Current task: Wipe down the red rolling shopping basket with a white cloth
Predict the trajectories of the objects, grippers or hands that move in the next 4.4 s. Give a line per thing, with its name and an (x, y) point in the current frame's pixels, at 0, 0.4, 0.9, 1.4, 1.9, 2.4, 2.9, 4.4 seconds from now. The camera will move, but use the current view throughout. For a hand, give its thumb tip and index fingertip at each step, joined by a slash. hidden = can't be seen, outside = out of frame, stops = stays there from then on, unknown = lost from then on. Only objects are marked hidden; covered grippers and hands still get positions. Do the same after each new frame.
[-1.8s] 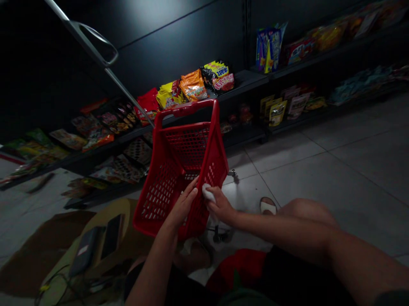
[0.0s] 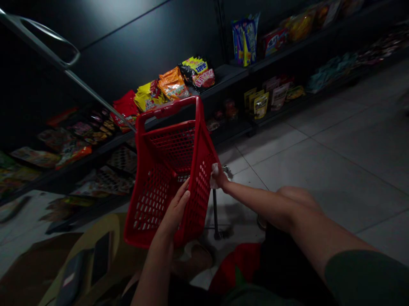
red rolling shopping basket: (173, 173) (174, 168) (176, 164) (177, 164) (175, 164) (175, 166) stops
white cloth: (215, 174) (205, 212) (203, 218) (215, 236) (204, 185) (205, 174) (209, 176) (199, 235)
left hand: (188, 191)/(190, 179) (188, 187)/(190, 175) (189, 184)/(189, 171) (188, 182)/(189, 170) (189, 182)/(190, 171) (189, 184)/(189, 172) (188, 186)/(188, 175) (186, 189)/(187, 177)
right hand: (212, 175)/(214, 167) (201, 208)/(200, 198) (205, 224)/(200, 216) (216, 233)/(207, 227) (204, 194)/(203, 186) (206, 181)/(204, 174) (209, 178)/(207, 171) (206, 227)/(202, 219)

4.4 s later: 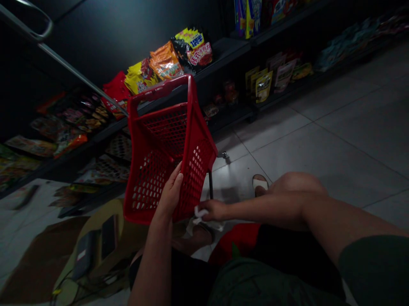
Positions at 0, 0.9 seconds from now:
white cloth: (197, 217) (206, 145)
left hand: (182, 174)/(182, 162) (180, 184)/(182, 171)
right hand: (204, 210)/(199, 202) (204, 149)/(204, 142)

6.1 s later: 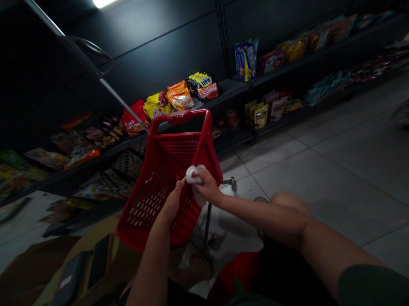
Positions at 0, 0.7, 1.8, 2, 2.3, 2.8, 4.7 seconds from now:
red rolling shopping basket: hidden (173, 177) hidden hidden (163, 189) (168, 191) (164, 190)
white cloth: (194, 178) (186, 210) (208, 154) (203, 162) (193, 169) (205, 161) (215, 203)
right hand: (196, 186)/(193, 179) (184, 227)/(177, 228) (208, 159)/(202, 152) (206, 170)/(199, 163) (203, 174)/(193, 173) (213, 163)/(200, 161) (217, 197)/(222, 181)

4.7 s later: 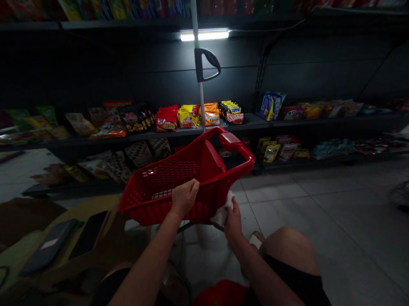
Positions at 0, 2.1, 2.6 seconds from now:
red rolling shopping basket: (190, 183) (169, 193) (169, 194)
white cloth: (224, 212) hidden (212, 172)
left hand: (197, 182)/(198, 187) (187, 220)/(193, 228) (177, 226)/(192, 219)

